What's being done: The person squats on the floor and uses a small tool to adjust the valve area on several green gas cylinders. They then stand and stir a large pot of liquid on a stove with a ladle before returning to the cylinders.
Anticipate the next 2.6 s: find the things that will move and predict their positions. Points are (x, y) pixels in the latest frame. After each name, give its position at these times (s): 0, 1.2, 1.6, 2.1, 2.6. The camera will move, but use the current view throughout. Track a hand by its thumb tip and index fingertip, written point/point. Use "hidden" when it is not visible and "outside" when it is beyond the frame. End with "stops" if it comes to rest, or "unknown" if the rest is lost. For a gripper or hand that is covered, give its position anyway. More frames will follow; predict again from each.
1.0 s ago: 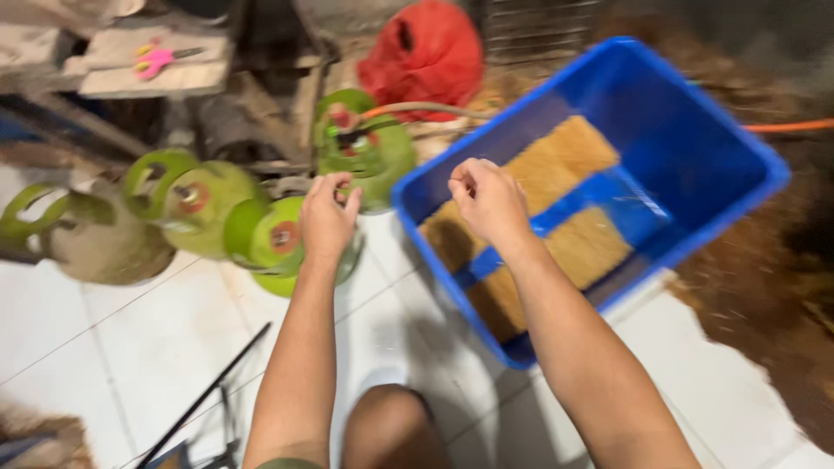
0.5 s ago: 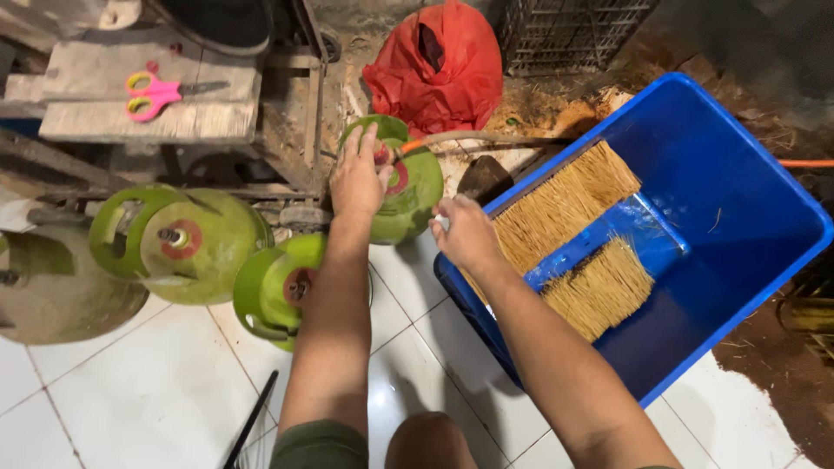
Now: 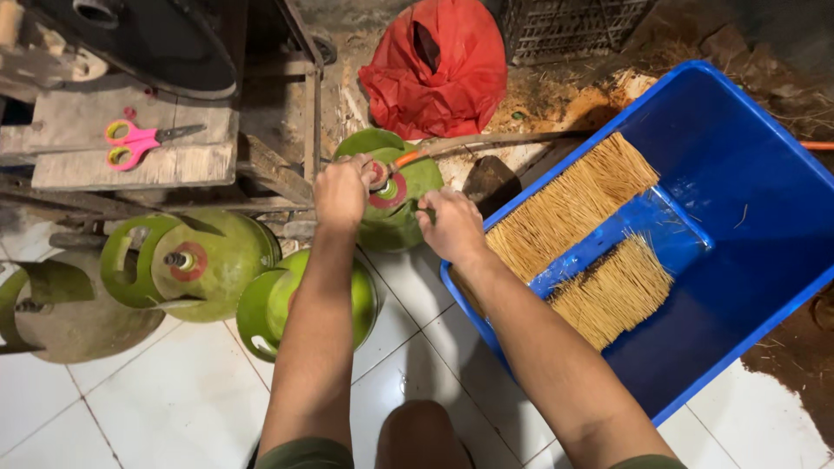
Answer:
small white tool: (430, 215) (475, 202) (513, 192) (465, 205) (461, 208)
left hand: (375, 176)/(368, 159) (351, 176)/(331, 175) (431, 187)/(423, 151) (378, 175)/(363, 164) (381, 153)/(374, 133)
right hand: (420, 215)/(425, 206) (476, 202)/(480, 198) (506, 205)/(512, 193) (464, 212)/(465, 190) (458, 215)/(458, 197)

